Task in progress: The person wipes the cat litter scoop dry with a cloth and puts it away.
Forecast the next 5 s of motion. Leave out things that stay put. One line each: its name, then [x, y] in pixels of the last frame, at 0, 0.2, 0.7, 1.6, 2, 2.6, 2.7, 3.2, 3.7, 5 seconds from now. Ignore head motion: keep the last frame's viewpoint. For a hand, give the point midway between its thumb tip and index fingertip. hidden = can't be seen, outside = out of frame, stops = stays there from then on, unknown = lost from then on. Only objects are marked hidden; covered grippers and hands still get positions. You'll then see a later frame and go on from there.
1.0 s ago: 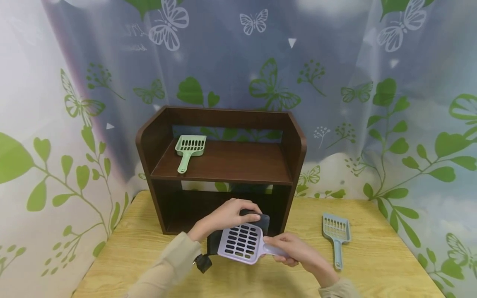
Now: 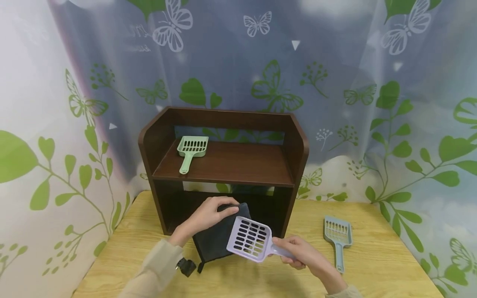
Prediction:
purple litter scoop: [256, 242] [265, 225] [261, 226] [263, 216] [257, 223] [255, 231] [253, 233] [252, 237] [260, 228] [251, 164]
dark grey cloth: [218, 238] [225, 241] [237, 234] [247, 246] [237, 238] [227, 237] [225, 237] [224, 239] [224, 239] [223, 245]
left hand: [240, 206] [237, 201] [232, 199] [241, 211] [231, 203] [231, 198] [233, 199] [235, 200] [232, 202] [229, 210]
right hand: [272, 242] [275, 233] [265, 236] [263, 225] [259, 234] [262, 244] [263, 246] [264, 247] [271, 238] [259, 177]

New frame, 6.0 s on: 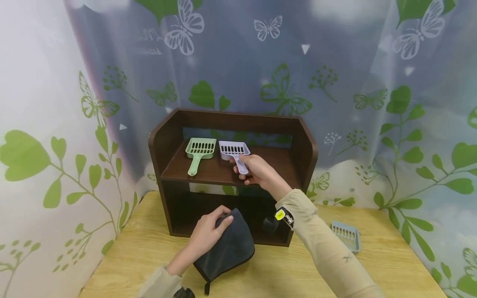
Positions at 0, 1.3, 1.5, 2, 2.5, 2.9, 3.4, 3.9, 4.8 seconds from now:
right hand: [235, 159] [249, 157] [255, 155] [276, 168] [308, 191] [329, 212] [349, 236] unknown

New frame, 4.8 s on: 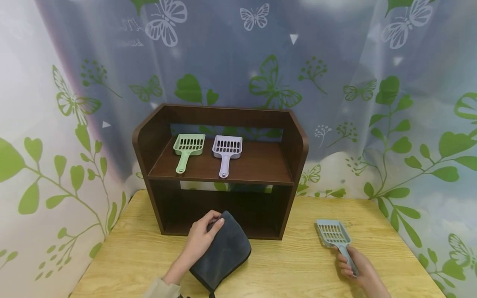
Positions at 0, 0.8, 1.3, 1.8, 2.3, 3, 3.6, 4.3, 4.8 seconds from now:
blue litter scoop: [336, 238] [320, 245] [305, 253] [286, 253] [261, 246] [262, 242] [259, 238] [265, 240] [258, 239]
dark grey cloth: [223, 251] [225, 250] [223, 249] [221, 239] [230, 221] [233, 213] [227, 208] [235, 209] [239, 211]
left hand: [226, 216] [228, 216] [228, 215] [225, 208] [238, 203] [261, 227] [251, 216] [261, 225] [247, 210]
right hand: [334, 240] [321, 250] [309, 259] [291, 257] [269, 247] [262, 240] stops

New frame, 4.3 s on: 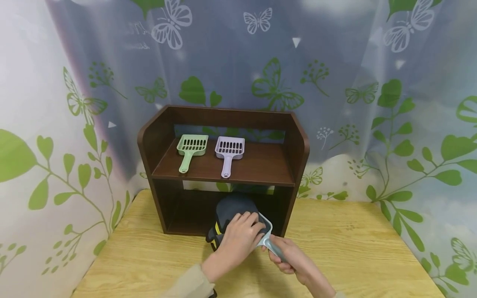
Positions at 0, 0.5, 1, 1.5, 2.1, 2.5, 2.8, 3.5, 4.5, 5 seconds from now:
blue litter scoop: [265, 236] [258, 234] [262, 232] [258, 236] [259, 233] [264, 235] [268, 231] [263, 233] [264, 224] [254, 234]
dark grey cloth: [236, 209] [241, 212] [241, 217] [238, 220] [227, 210] [236, 207] [242, 206] [242, 211] [233, 247] [230, 242]
left hand: [262, 225] [249, 210] [245, 214] [243, 214] [255, 216] [263, 221] [263, 230] [244, 228] [238, 205] [243, 198]
right hand: [265, 238] [265, 240] [271, 238] [267, 241] [264, 239] [263, 236] [270, 234] [271, 238] [273, 233] [265, 243]

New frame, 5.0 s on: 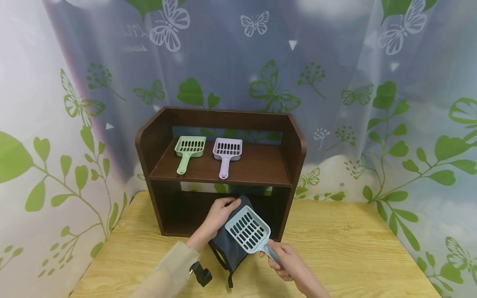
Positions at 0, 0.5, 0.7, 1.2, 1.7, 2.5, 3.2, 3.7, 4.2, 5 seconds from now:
blue litter scoop: [252, 234] [261, 227] [258, 230] [259, 236] [248, 251] [250, 248] [264, 245] [264, 228] [261, 223] [260, 219]
dark grey cloth: [228, 243] [230, 244] [229, 243] [228, 233] [259, 235] [252, 228] [223, 239] [230, 229] [240, 226] [243, 237]
left hand: [240, 199] [240, 204] [239, 201] [247, 201] [266, 229] [252, 217] [235, 210] [232, 196] [234, 199] [236, 207]
right hand: [263, 243] [271, 236] [269, 239] [270, 240] [267, 249] [267, 246] [278, 245] [272, 238] [261, 233] [259, 230]

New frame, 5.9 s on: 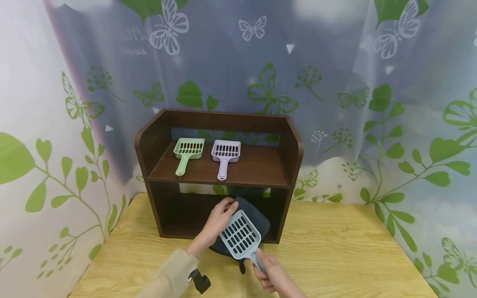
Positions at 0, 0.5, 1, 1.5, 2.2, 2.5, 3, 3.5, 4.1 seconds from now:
blue litter scoop: [244, 240] [259, 230] [270, 214] [270, 183] [260, 150] [260, 151] stops
dark grey cloth: [246, 219] [226, 239] [230, 240] [229, 241] [222, 251] [219, 251] [218, 253] [218, 254] [208, 248]
left hand: [237, 200] [231, 205] [228, 205] [228, 208] [221, 217] [220, 218] [219, 219] [220, 220] [203, 215]
right hand: [253, 251] [268, 242] [279, 228] [279, 197] [261, 161] [259, 159] [260, 161] stops

